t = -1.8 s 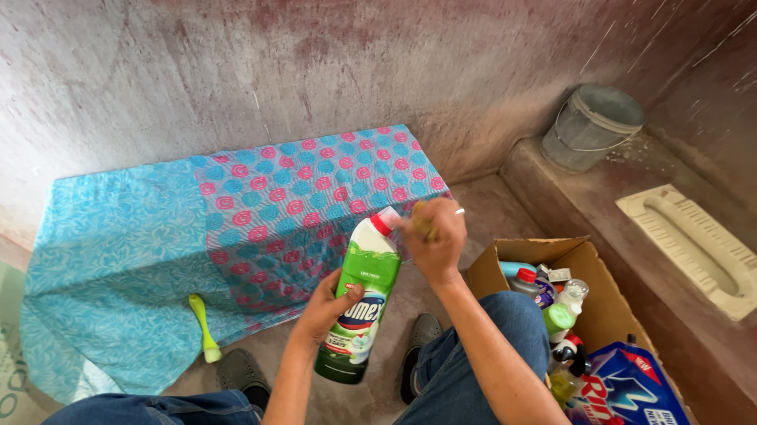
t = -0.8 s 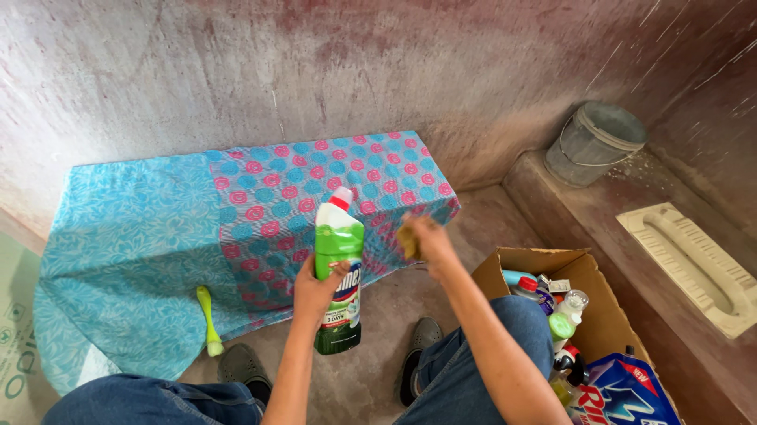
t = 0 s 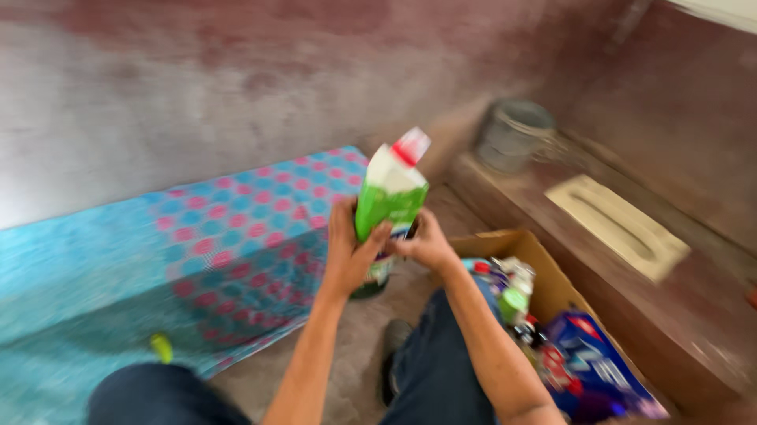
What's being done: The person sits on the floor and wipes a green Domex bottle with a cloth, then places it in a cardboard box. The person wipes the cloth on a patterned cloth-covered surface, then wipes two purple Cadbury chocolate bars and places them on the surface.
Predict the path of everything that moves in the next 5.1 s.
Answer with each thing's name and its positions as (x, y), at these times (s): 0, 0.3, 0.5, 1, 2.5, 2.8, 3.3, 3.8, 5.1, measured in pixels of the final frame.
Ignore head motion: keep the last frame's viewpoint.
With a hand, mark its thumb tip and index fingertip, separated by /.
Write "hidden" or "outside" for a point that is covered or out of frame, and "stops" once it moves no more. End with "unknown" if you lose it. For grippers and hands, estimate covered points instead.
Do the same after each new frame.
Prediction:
green Domex bottle: (386, 215) (539, 163) (554, 241) (543, 290) (569, 256) (554, 270) (539, 278) (530, 244) (530, 244)
left hand: (387, 225)/(365, 201) (525, 185)/(506, 152) (544, 255)/(532, 224) (499, 301)/(476, 276) (521, 303)/(502, 280) (516, 298)/(495, 276) (518, 297)/(498, 272) (515, 275)/(507, 270) (498, 246)/(499, 237)
right hand: (386, 240)/(388, 212) (508, 200)/(526, 177) (535, 264)/(552, 243) (529, 294)/(549, 292) (556, 256)/(579, 260) (543, 273)/(565, 277) (537, 289)/(550, 288) (535, 283)/(534, 269) (529, 249)/(531, 246)

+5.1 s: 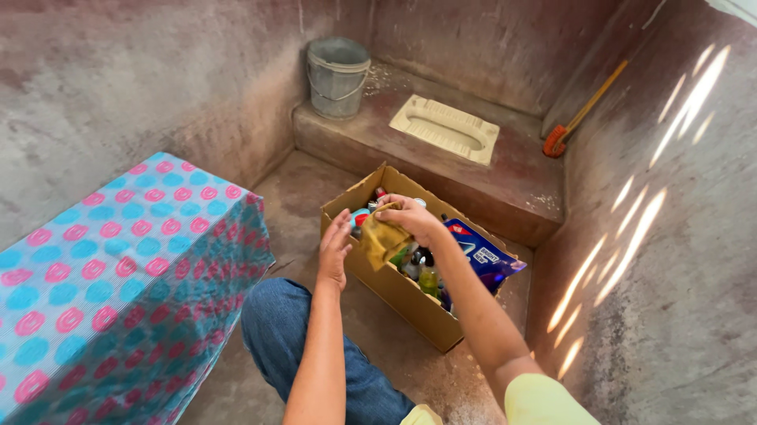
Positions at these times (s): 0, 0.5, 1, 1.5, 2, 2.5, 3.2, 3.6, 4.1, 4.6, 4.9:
small yellow wiping cloth: (382, 237) (384, 241) (386, 243) (376, 244) (358, 229) (362, 226) (352, 225) (275, 152) (202, 258) (213, 234) (222, 241)
blue and pink patterned cloth cover: (118, 289) (118, 289) (118, 289) (118, 289) (118, 289) (118, 289) (118, 289) (118, 289) (118, 289) (9, 401) outside
left hand: (348, 226)/(349, 212) (380, 249)/(383, 242) (384, 257)/(389, 239) (373, 243)/(371, 233) (358, 230)/(359, 223) (363, 240)/(361, 227) (350, 241)/(349, 228) (161, 243)/(160, 217) outside outside outside
right hand: (377, 215)/(379, 210) (374, 224)/(366, 208) (375, 220)/(367, 205) (368, 228)/(359, 217) (375, 214)/(362, 215) (372, 213)/(370, 204) (357, 224)/(352, 222) (275, 160)/(270, 138) (166, 226)/(178, 236) (196, 219)/(202, 222) (201, 225)/(207, 229)

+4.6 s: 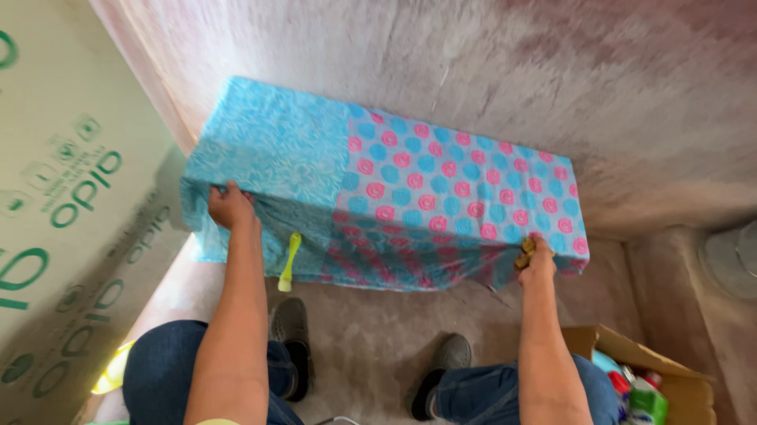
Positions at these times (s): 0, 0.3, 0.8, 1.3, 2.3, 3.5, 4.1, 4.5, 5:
small yellow wiping cloth: (526, 251) (523, 261) (519, 256) (496, 262) (498, 262) (499, 254) (494, 258) stops
left hand: (231, 181)/(230, 177) (227, 176)/(227, 170) (228, 189)/(225, 190) (275, 194)/(268, 188) (248, 194)/(250, 192) (453, 261)/(444, 262) (448, 241)/(444, 249) (452, 241)/(438, 247) (271, 200)/(258, 196)
right hand: (534, 232)/(532, 237) (529, 238)/(527, 244) (528, 234)/(522, 241) (517, 238)/(509, 246) (512, 234)/(503, 240) (518, 229)/(508, 235) (510, 230)/(500, 238) (513, 230)/(505, 237) (517, 231)/(499, 240)

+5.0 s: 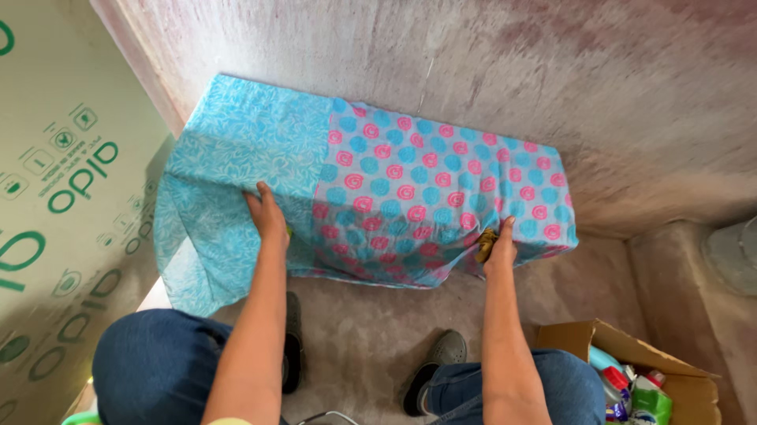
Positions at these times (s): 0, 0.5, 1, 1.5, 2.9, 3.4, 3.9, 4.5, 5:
small yellow wiping cloth: (486, 244) (490, 250) (530, 237) (582, 242) (562, 234) hidden hidden hidden hidden
blue and pink patterned cloth cover: (349, 195) (343, 193) (339, 184) (344, 175) (337, 181) (343, 189) (334, 186) (331, 178) (361, 189)
left hand: (260, 185)/(248, 182) (257, 179)/(256, 183) (235, 166)/(199, 161) (265, 159)/(210, 154) (251, 167)/(190, 162) (376, 215)/(380, 184) (303, 206)/(301, 171) (333, 204)/(329, 174) (294, 199)/(297, 172)
right hand: (512, 216)/(494, 226) (513, 222)/(503, 224) (558, 228)/(552, 234) (584, 203)/(594, 213) (565, 208)/(574, 212) (413, 222)/(410, 205) (556, 244)/(571, 228) (435, 218)/(433, 198) (325, 226)/(319, 199)

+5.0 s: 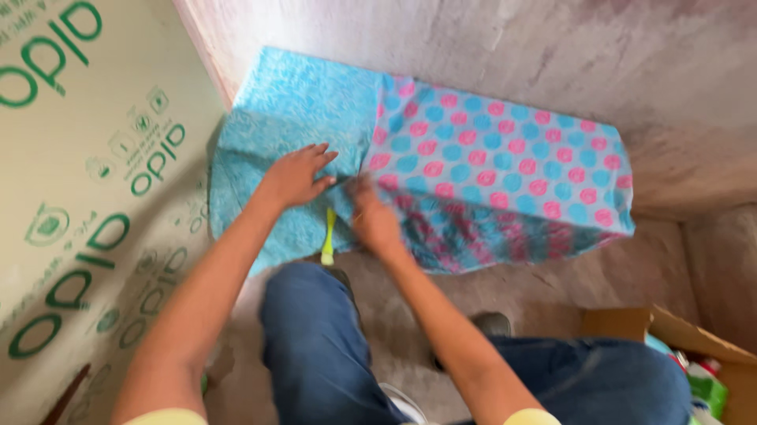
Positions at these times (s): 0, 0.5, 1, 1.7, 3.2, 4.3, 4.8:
small yellow wiping cloth: hidden (479, 220) (529, 233) (563, 221) (543, 171) (558, 153) (557, 151)
blue and pink patterned cloth cover: (402, 171) (364, 152) (370, 149) (378, 153) (381, 162) (382, 151) (379, 154)
left hand: (331, 182)/(334, 152) (246, 150)/(230, 119) (257, 146)/(239, 121) (509, 217)/(525, 173) (378, 112)/(368, 87) (376, 95)/(360, 80) (378, 97)/(361, 80)
right hand: (362, 210)/(357, 181) (483, 211)/(494, 174) (532, 226)/(560, 194) (566, 218)/(582, 185) (547, 149)/(548, 137) (548, 127)/(558, 115) (551, 121)/(559, 118)

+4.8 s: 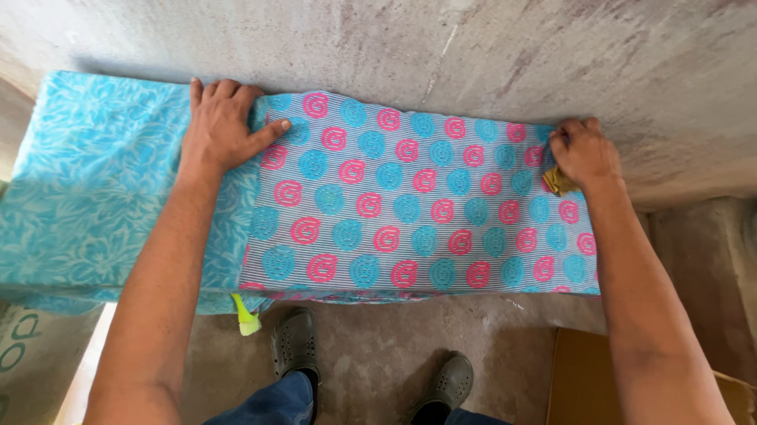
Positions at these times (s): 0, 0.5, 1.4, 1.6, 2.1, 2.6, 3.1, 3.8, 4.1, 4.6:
small yellow wiping cloth: (557, 181) (559, 178) (552, 183) (551, 183) (526, 184) (536, 190) (545, 194) (593, 334) (575, 355) (497, 353)
blue and pink patterned cloth cover: (305, 207) (298, 207) (298, 198) (300, 195) (305, 197) (294, 205) (296, 208) (307, 243) (310, 256) (300, 276)
left hand: (289, 127)/(259, 96) (272, 97)/(238, 91) (283, 108)/(291, 86) (331, 119)/(334, 94) (341, 126)/(328, 93) (201, 123)/(136, 73) (200, 150)/(119, 91) (144, 294)/(102, 230) (173, 305)/(103, 233) (163, 306)/(139, 260)
right hand: (552, 139)/(561, 132) (555, 131)/(560, 134) (551, 130)/(560, 145) (551, 131)/(559, 147) (513, 137)/(527, 125) (419, 169)/(427, 143) (540, 150)/(575, 133) (564, 307)/(576, 259) (538, 323)/(560, 267) (481, 317)/(498, 299)

